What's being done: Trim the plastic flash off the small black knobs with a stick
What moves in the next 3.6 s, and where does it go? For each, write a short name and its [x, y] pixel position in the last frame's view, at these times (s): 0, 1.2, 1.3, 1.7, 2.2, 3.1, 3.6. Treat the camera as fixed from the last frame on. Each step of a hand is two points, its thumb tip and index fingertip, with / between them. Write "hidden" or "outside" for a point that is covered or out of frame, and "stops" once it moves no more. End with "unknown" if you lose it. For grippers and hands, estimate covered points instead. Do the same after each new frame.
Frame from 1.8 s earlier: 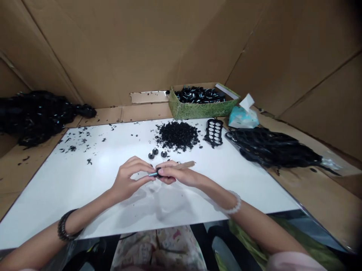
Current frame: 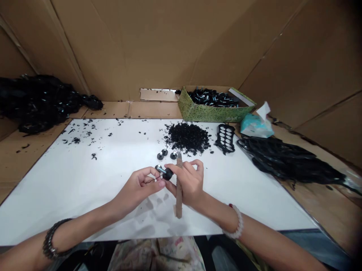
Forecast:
pointed wooden trimming stick: [179, 186] [184, 198] [184, 197] [188, 192] [193, 175] [181, 166] [181, 170]
small black knob with metal stud: [166, 173] [167, 193] [168, 191] [171, 180] [179, 160] [171, 159] [170, 163]
left hand: [165, 179]/[158, 184] [161, 179]/[157, 187] [159, 177]/[155, 185] [155, 169]/[152, 176] [151, 181]/[153, 187] [149, 161]/[146, 168] [147, 161]/[144, 168]
right hand: [163, 177]/[166, 167] [168, 199]/[167, 187] [167, 198]/[166, 187] [170, 186]/[171, 178] [177, 163]/[179, 167] [171, 165]/[173, 159] [168, 170]/[174, 162]

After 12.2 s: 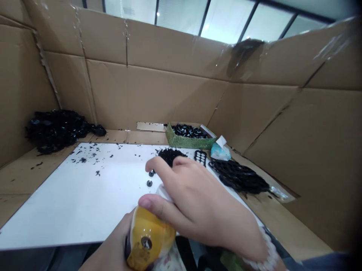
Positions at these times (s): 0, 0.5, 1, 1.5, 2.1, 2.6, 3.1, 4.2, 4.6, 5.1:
yellow and purple drink bottle: [148, 237] [158, 224] [164, 215] [173, 206] [203, 235] hidden hidden [160, 199] [148, 200] [147, 203]
white bottle cap: [164, 196] [201, 196] [214, 197] [210, 197] [208, 197] [210, 197] [210, 197] [213, 196] [185, 181] [177, 185]

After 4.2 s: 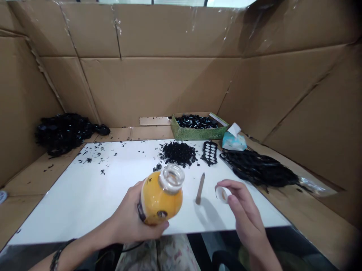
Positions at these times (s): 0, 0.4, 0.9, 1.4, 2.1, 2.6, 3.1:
yellow and purple drink bottle: [158, 200] [149, 200] [148, 203] [142, 202] [137, 212] [127, 225] [128, 224]
white bottle cap: [222, 194] [183, 181] [174, 185] [168, 177] [162, 195] [148, 221] hidden
left hand: [162, 220]/[162, 189] [151, 215]/[152, 190] [151, 218]/[152, 195] [148, 215]/[146, 191] [137, 228]/[138, 202] [126, 244]/[133, 221] [125, 217]/[129, 201]
right hand: [229, 193]/[219, 184] [188, 186]/[173, 177] [175, 189]/[170, 180] [176, 180]/[162, 165] [156, 210]/[162, 193] [138, 223]/[156, 219] [147, 256]/[156, 237]

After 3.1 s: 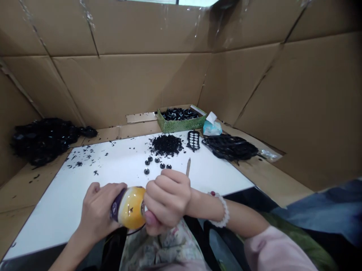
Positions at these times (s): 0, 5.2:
right hand: [146, 215]/[152, 207] [190, 177]/[189, 182]

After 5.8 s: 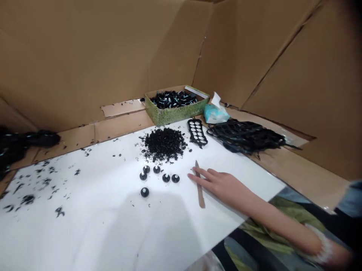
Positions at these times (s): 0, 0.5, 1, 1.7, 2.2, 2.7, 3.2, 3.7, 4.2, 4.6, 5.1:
pointed wooden trimming stick: [200, 186] [202, 189] [155, 188] [155, 188] [155, 189] [156, 188] [160, 202] [154, 210] [169, 213] stops
small black knob with metal stud: [145, 192] [145, 192] [142, 194] [138, 199] [137, 195] [135, 194] [127, 190] [121, 189] [129, 189] [130, 189] [132, 191]
right hand: [209, 179]/[192, 175] [209, 181]/[204, 185] [159, 191]/[156, 192] [141, 196]/[142, 195] [144, 195]/[149, 195] [145, 196]/[145, 192] [164, 210]/[144, 191] [152, 205]/[140, 209] [161, 204]/[153, 214] stops

